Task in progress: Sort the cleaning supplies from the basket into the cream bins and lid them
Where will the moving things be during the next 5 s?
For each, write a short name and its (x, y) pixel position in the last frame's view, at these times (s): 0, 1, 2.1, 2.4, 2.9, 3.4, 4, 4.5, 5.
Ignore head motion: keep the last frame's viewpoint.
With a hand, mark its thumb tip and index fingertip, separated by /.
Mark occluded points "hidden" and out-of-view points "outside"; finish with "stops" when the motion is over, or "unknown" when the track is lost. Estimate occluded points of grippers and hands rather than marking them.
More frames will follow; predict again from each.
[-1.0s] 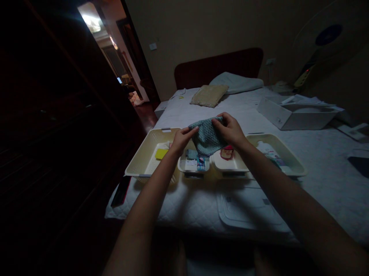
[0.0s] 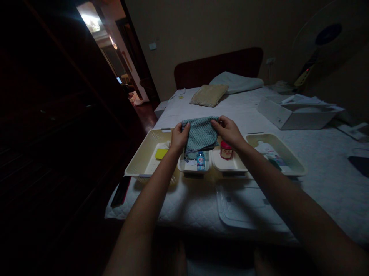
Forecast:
teal patterned cleaning cloth: (201, 133) (202, 138) (201, 135) (202, 134) (199, 135) (202, 147) (206, 126) (203, 128) (203, 129)
left hand: (191, 123)/(190, 125) (195, 133)/(192, 132) (192, 132)/(187, 132) (194, 132)/(188, 132) (198, 129)/(189, 131) (202, 137)/(197, 135) (201, 131)/(201, 128) (198, 134)/(196, 131) (196, 132)/(194, 129)
right hand: (209, 121)/(215, 125) (210, 126)/(212, 124) (214, 126)/(214, 127) (216, 119)/(219, 122) (212, 126)/(214, 124) (203, 144)/(202, 141) (211, 124)/(211, 121) (210, 131)/(209, 125) (211, 128)/(209, 126)

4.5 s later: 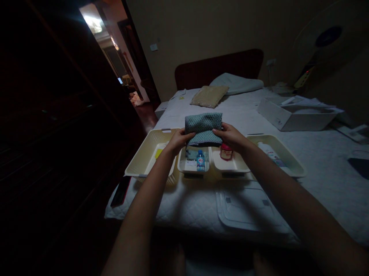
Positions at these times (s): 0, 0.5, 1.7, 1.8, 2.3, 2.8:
teal patterned cleaning cloth: (204, 129) (203, 130) (211, 137) (210, 137) (210, 135) (213, 141)
left hand: (198, 135)/(196, 131) (196, 132)/(194, 129) (195, 136)/(195, 133) (196, 135)/(196, 132) (201, 141)/(196, 130) (203, 145)/(197, 138)
right hand: (210, 132)/(209, 126) (211, 129)/(210, 127) (226, 136)/(224, 135) (227, 135)/(224, 134) (218, 137)/(219, 126) (225, 141)/(225, 135)

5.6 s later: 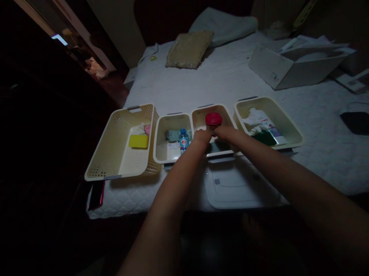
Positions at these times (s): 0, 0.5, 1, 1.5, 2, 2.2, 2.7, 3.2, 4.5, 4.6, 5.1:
teal patterned cleaning cloth: (219, 146) (211, 148) stops
yellow sponge with green scouring side: (138, 141) (138, 141) (138, 141) (138, 141) (138, 141) (133, 143) (134, 144) (137, 147) (171, 126) (171, 128) (169, 137)
left hand: (206, 140)/(209, 140) (166, 138)/(167, 135) (137, 157)/(133, 154) (133, 152)/(131, 149) (126, 150)/(126, 148) (126, 151)/(126, 149) (128, 152)/(128, 151) (131, 154)/(130, 151) (164, 142)/(159, 123) (167, 143)/(158, 121) (163, 149)/(160, 127)
right hand: (215, 140)/(211, 139) (191, 130)/(192, 126) (140, 147)/(142, 143) (142, 143)/(143, 139) (139, 140)/(142, 137) (138, 143)/(139, 137) (138, 142)/(139, 139) (139, 145)/(140, 142) (187, 131)/(172, 115) (188, 132)/(173, 117) (178, 141)/(165, 130)

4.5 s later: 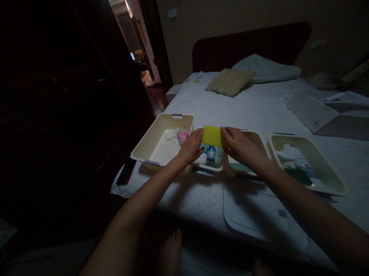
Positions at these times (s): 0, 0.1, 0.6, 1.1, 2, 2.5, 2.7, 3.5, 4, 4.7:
yellow sponge with green scouring side: (212, 136) (212, 138) (209, 144) (205, 146) (206, 147) (202, 139) (202, 140) (198, 143) (208, 156) (208, 137)
left hand: (202, 148)/(204, 131) (205, 149)/(205, 129) (201, 152)/(207, 134) (195, 149)/(199, 138) (196, 156)/(199, 139) (187, 131)/(191, 139) (191, 135)/(193, 138) (191, 139)/(189, 139) (204, 149)/(205, 144) (200, 145)/(197, 143)
right hand: (228, 144)/(220, 128) (229, 145)/(221, 130) (220, 149)/(211, 138) (210, 154)/(205, 138) (209, 147)/(210, 143) (215, 145)/(208, 143) (214, 149)/(207, 149) (221, 144)/(212, 139) (207, 142)/(206, 136) (219, 134)/(225, 132)

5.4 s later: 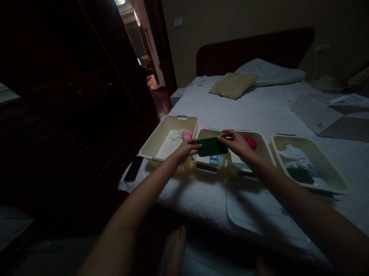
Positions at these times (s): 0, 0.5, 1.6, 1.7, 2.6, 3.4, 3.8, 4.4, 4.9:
yellow sponge with green scouring side: (212, 146) (212, 144) (208, 142) (209, 143) (214, 142) (212, 143) (208, 141) (204, 146) (205, 145)
left hand: (203, 147)/(200, 142) (203, 144)/(199, 141) (200, 142)/(197, 141) (201, 143)/(198, 141) (204, 148)/(209, 133) (208, 148)/(207, 141) (207, 143)/(204, 142) unknown
right hand: (217, 137)/(221, 133) (218, 137)/(220, 137) (215, 150)/(217, 134) (215, 151)/(214, 134) (221, 150)/(220, 138) (218, 141)/(213, 137) (213, 139)/(210, 138) (207, 145)/(206, 146) (211, 145)/(209, 144)

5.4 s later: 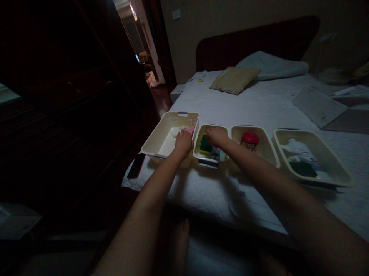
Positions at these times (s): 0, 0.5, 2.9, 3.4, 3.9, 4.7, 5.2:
pink cloth with gray backing: (190, 131) (190, 131) hidden hidden hidden (184, 136) (189, 137)
left hand: (192, 139)/(189, 135) (174, 145)/(171, 143) (172, 146)/(171, 143) (172, 146)/(172, 144) (173, 148)/(172, 145) (175, 137)/(178, 132) (186, 131)/(187, 129)
right hand: (208, 136)/(208, 135) (190, 139)/(191, 137) unknown

